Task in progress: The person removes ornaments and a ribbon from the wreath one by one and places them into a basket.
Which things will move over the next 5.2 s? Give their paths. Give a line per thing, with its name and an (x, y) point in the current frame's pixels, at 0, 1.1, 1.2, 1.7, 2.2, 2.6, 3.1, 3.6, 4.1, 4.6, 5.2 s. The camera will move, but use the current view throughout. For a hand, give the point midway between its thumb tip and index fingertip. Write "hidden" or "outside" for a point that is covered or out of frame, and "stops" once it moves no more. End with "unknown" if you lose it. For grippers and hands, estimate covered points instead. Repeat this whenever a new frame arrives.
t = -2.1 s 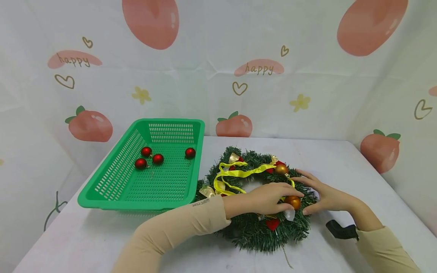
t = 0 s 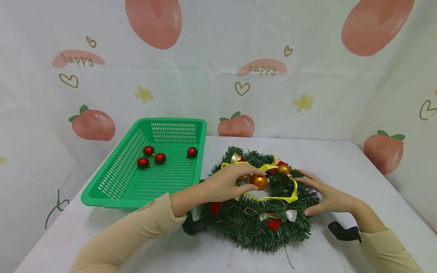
gold ball ornament: (259, 182) (227, 164) (222, 161) (198, 142) (183, 136) (177, 134) (172, 135) (170, 136) (169, 139) (181, 153) (181, 153)
left hand: (260, 185) (225, 165) (221, 162) (196, 142) (180, 135) (175, 133) (170, 134) (168, 135) (167, 137) (167, 137) (197, 133)

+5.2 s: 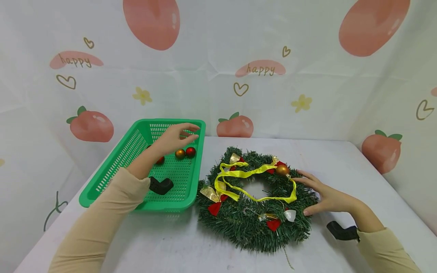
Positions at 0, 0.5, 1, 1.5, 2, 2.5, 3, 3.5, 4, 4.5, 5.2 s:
gold ball ornament: (282, 170) (282, 170) (282, 170) (283, 169) (282, 170) (281, 169) (283, 172) (281, 169) (273, 175) (257, 177) (233, 171)
left hand: (195, 134) (237, 153) (269, 170) (287, 172) (286, 173) (283, 172) (286, 176) (286, 172) (276, 181) (259, 181) (234, 174)

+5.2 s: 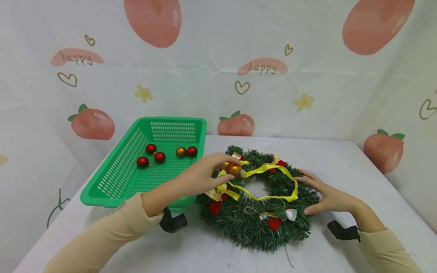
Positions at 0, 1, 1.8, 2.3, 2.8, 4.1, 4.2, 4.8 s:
gold ball ornament: (234, 170) (187, 143) (172, 134) (170, 137) (171, 142) (164, 169) stops
left hand: (235, 173) (185, 145) (170, 133) (169, 136) (168, 138) (226, 174) (231, 177) (232, 175)

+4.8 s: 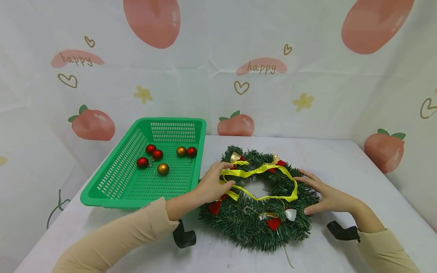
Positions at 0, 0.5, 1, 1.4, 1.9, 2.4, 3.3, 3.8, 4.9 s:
yellow ribbon: (241, 174) (242, 176) (242, 175) (245, 180) (245, 182) (246, 175) (244, 164) (228, 155) (184, 120)
left hand: (232, 175) (230, 177) (230, 174) (233, 184) (232, 188) (233, 176) (228, 143) (221, 123) (162, 76)

